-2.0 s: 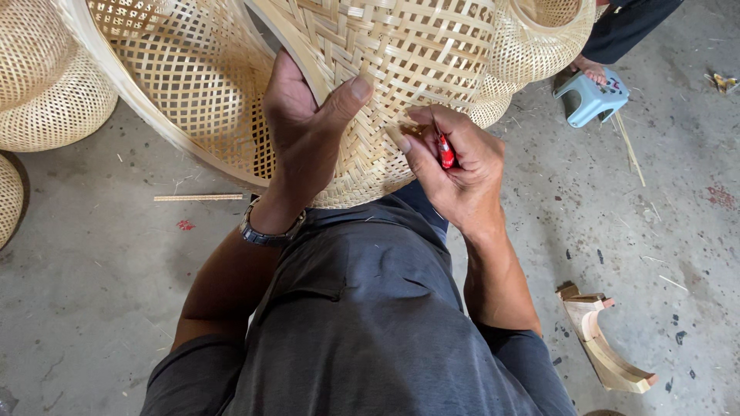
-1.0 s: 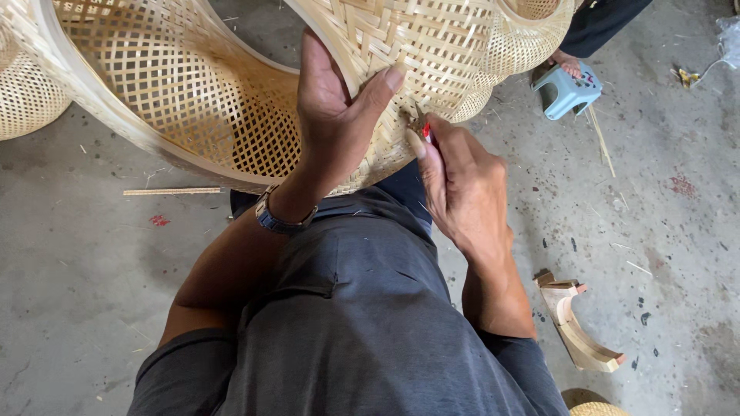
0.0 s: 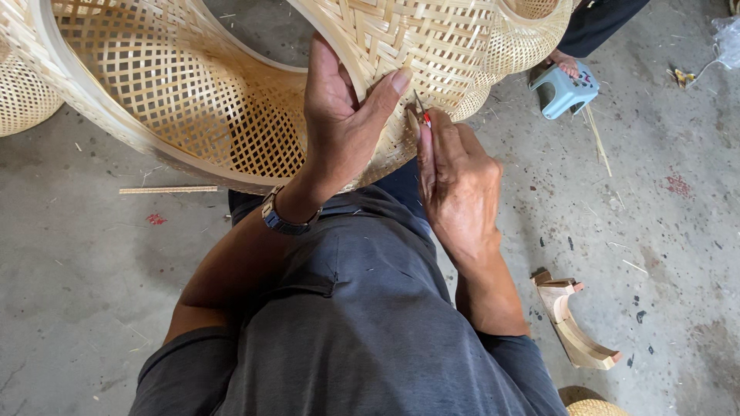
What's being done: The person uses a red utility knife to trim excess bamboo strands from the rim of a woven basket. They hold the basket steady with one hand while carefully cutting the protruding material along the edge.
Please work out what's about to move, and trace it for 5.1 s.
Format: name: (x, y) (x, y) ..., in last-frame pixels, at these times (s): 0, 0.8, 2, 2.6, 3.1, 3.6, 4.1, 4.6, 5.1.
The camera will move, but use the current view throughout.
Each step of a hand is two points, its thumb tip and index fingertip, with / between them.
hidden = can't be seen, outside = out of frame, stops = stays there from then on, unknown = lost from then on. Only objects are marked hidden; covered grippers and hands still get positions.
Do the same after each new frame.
large woven bamboo basket: (272, 83) (274, 79) (266, 83) (262, 86) (264, 89) (256, 82) stops
red utility knife: (428, 122) (488, 170) (420, 140) (419, 139) (417, 137) (419, 139) (431, 120) (415, 113) (418, 119)
left hand: (401, 77)/(367, 29) (381, 34)/(375, 14) (394, 69)/(363, 21) (389, 71)/(370, 33) (388, 71)/(371, 36) (374, 35)/(360, 25) (366, 28)/(351, 16) (375, 40)/(357, 18) (385, 60)/(353, 25)
right hand: (423, 131)/(430, 109) (499, 134)/(483, 123) (412, 148)/(414, 135) (415, 146)/(418, 128) (413, 145)/(420, 126) (408, 145)/(420, 124) (424, 125)/(431, 109) (411, 122)/(413, 106) (414, 126)/(409, 114)

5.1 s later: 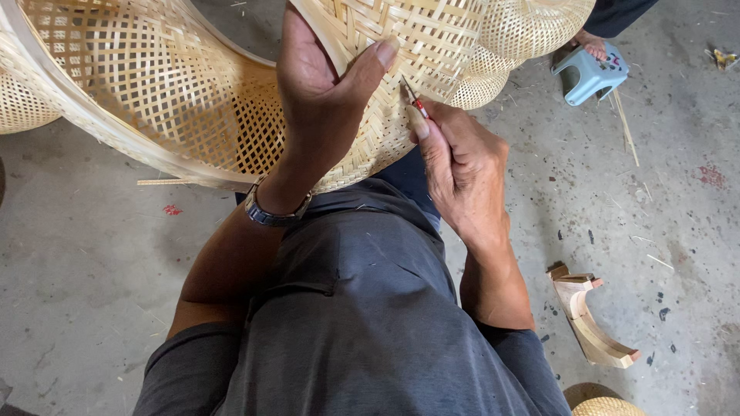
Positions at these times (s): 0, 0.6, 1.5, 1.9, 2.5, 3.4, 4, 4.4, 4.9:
red utility knife: (422, 111) (425, 109) (413, 121) (424, 112) (411, 116) (406, 126) (416, 132) stops
left hand: (387, 48)/(353, 10) (393, 58)/(352, 14) (386, 68)/(346, 18) (383, 70)/(344, 14) (378, 84)/(334, 17) (379, 94)/(328, 42) (382, 99)/(336, 55) stops
right hand: (418, 118)/(413, 105) (422, 115)/(418, 103) (402, 128)/(417, 103) (421, 121)/(417, 106) (409, 126)/(415, 103) (399, 132)/(406, 115) (415, 141)/(406, 130) (421, 142)/(406, 136) (416, 138)/(406, 131)

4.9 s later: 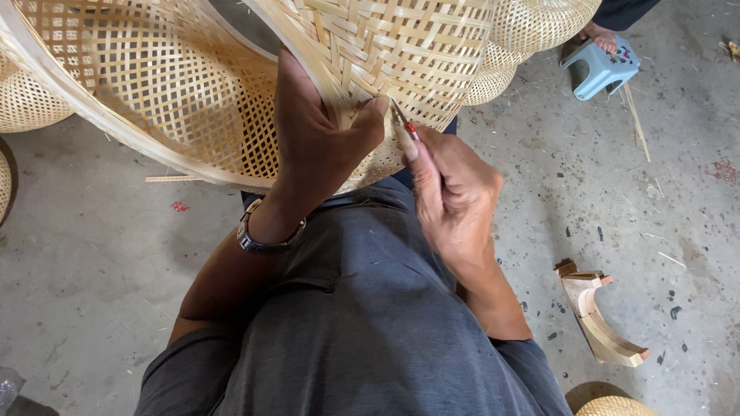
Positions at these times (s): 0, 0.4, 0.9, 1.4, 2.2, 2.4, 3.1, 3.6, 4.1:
red utility knife: (412, 132) (407, 132) (450, 155) (447, 143) (426, 138) (461, 144) (448, 144) (422, 127) (484, 138)
left hand: (379, 104)/(336, 59) (378, 104)/(337, 45) (378, 105)/(336, 47) (388, 114)/(348, 60) (390, 115)/(354, 56) (389, 118)/(348, 57) (388, 120)/(352, 56) (393, 117)/(358, 57) (371, 93)/(332, 41)
right hand: (413, 140)/(404, 132) (404, 139)/(408, 130) (409, 144)/(429, 117) (412, 126)/(425, 111) (401, 125)/(419, 123) (411, 130)/(431, 115) (411, 130)/(425, 111) (399, 125)/(425, 102) (447, 111)/(466, 101)

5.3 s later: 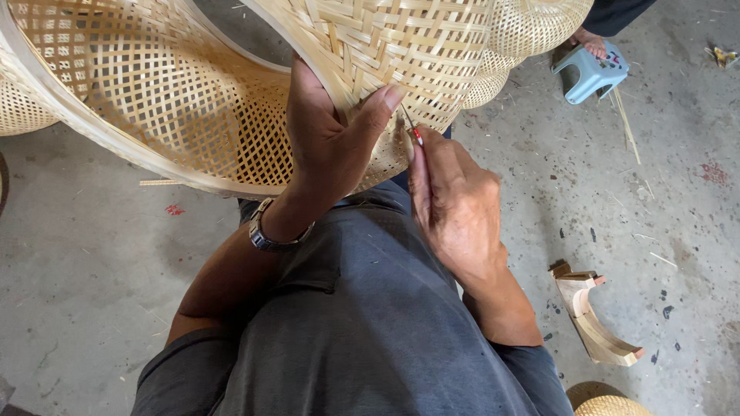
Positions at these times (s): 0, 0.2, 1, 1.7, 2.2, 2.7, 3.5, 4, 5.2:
red utility knife: (417, 138) (418, 137) (427, 134) (465, 145) (430, 130) (429, 125) (427, 134) (440, 123) (446, 139)
left hand: (390, 91)/(352, 47) (393, 92)/(353, 50) (400, 93)/(360, 43) (380, 58)/(349, 18) (393, 61)/(353, 13) (399, 72)/(361, 23) (392, 75)/(355, 24) (396, 80)/(359, 33) (392, 80)/(354, 32)
right hand: (412, 149)/(416, 131) (415, 150)/(418, 131) (426, 133)/(421, 136) (475, 106)/(470, 79) (425, 143)/(435, 121) (428, 138)/(427, 120) (427, 138)/(426, 124) (438, 135)/(434, 135) (430, 112)/(439, 101)

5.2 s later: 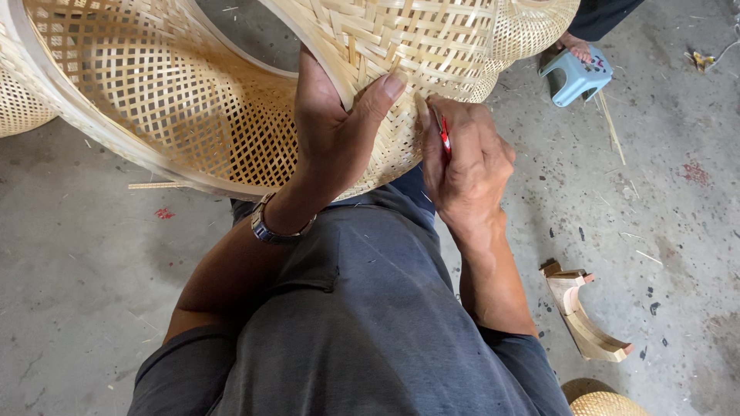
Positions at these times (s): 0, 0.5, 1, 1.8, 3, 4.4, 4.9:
large woven bamboo basket: (259, 86) (248, 78) (256, 50) (257, 67) (258, 76) stops
red utility knife: (445, 139) (494, 125) (459, 128) (464, 126) (427, 127) (424, 133) (427, 125)
left hand: (392, 81)/(355, 35) (331, 29)/(331, 2) outside (390, 26)/outside (399, 73)/(372, 27) (386, 78)/(373, 42) (393, 84)/(384, 44)
right hand: (429, 113)/(437, 102) (443, 114)/(488, 76) (413, 120)/(455, 75) (453, 121)/(465, 81) (424, 138)/(431, 108) (420, 143)/(430, 108) (426, 137)/(431, 111)

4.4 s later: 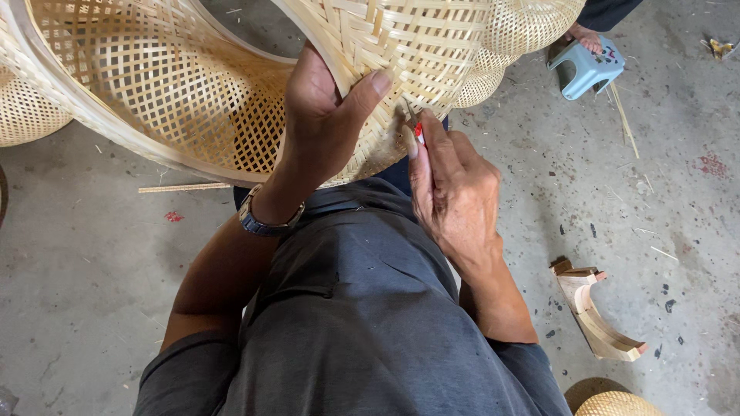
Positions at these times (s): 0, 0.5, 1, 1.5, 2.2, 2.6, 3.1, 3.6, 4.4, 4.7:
left hand: (381, 79)/(366, 42) (387, 85)/(377, 44) (385, 83)/(373, 48) (388, 80)/(373, 48) (387, 91)/(378, 64) (387, 88)/(379, 60) (387, 89)/(377, 60) (378, 86)/(370, 60) (384, 94)/(362, 58) (385, 94)/(363, 63)

